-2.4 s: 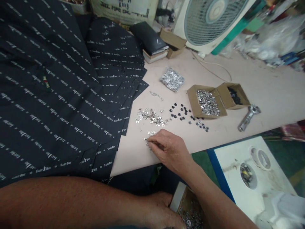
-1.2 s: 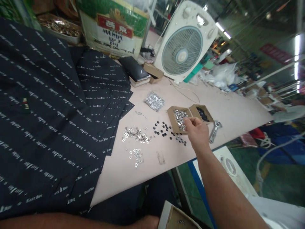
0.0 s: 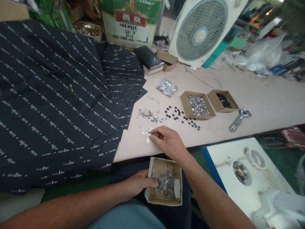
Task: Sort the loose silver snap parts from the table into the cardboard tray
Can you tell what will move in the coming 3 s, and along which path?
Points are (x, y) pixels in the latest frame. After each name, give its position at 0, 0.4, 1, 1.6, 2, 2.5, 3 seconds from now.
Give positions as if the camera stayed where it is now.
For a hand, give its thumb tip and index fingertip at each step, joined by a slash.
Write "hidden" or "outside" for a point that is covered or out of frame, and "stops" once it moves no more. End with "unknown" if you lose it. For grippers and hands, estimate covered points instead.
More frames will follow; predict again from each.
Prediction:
shallow cardboard tray of silver snap parts: (164, 182) (152, 179) (153, 179) (153, 175) stops
left hand: (161, 187)/(165, 180) (145, 182)/(152, 174) (145, 180)/(154, 172) (145, 178)/(153, 168) (144, 177)/(152, 167) stops
right hand: (153, 136)/(151, 134) (151, 140)/(149, 140) (165, 124)/(165, 128) (172, 113)/(167, 115) (153, 119)/(148, 121) (147, 114)/(139, 119) (151, 113)/(142, 118)

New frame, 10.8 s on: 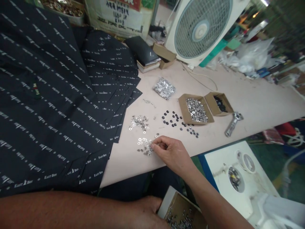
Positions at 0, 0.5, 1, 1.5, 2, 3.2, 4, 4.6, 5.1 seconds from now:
shallow cardboard tray of silver snap parts: (181, 213) (182, 213) (182, 212) (181, 217) stops
left hand: outside outside/(186, 226) outside/(184, 224) outside outside outside outside outside outside
right hand: (154, 146)/(152, 148) (165, 137)/(167, 144) (160, 138)/(158, 138) (156, 148)/(154, 150) (150, 147)/(150, 147) (152, 146)/(153, 148) (148, 148)/(148, 150) (144, 151)/(144, 150) (158, 141)/(159, 143)

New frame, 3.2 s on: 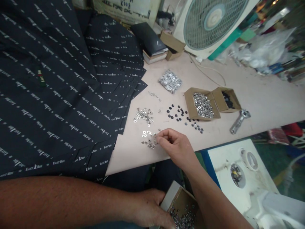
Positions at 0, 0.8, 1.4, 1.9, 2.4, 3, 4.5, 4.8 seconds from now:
right hand: (158, 139)/(158, 141) (153, 140)/(153, 143) (149, 144)/(148, 143) (164, 133)/(165, 136) (146, 144)/(144, 145) (152, 147)/(153, 145) (167, 141)/(167, 142) (158, 150)/(157, 151)

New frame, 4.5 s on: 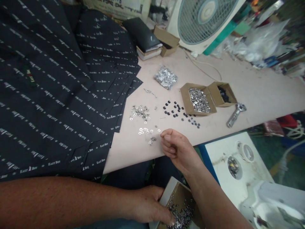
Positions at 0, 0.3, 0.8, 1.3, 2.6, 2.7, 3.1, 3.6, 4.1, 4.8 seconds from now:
shallow cardboard tray of silver snap parts: (177, 207) (180, 207) (181, 200) (185, 200) (182, 206) stops
left hand: outside/(184, 221) outside/(182, 221) (179, 225)/(181, 215) (179, 221)/(185, 210) outside/(183, 221) outside/(183, 221) outside/(187, 221) outside/(184, 223) outside/(181, 221) outside/(186, 220)
right hand: (163, 137)/(163, 138) (155, 146)/(154, 147) (155, 146)/(154, 148) (205, 94)/(203, 96) (158, 142)/(156, 145) (159, 141)/(157, 144) (161, 138)/(156, 139) (156, 139)/(155, 141) (155, 143)/(153, 144) (161, 143)/(157, 142)

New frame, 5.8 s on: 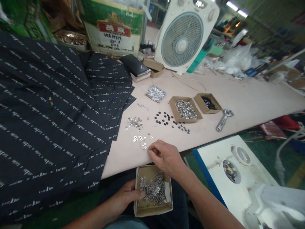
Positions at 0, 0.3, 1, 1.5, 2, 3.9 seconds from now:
shallow cardboard tray of silver snap parts: (153, 190) (149, 187) (148, 187) (148, 186) (148, 186) hidden
left hand: (145, 193)/(153, 182) (141, 191)/(148, 180) (139, 190)/(149, 179) (139, 190)/(147, 178) (138, 189)/(147, 177) unknown
right hand: (152, 151)/(151, 154) (155, 141)/(153, 140) (155, 139)/(153, 140) (149, 125)/(146, 126) (151, 126)/(145, 129) (182, 103)/(178, 109)

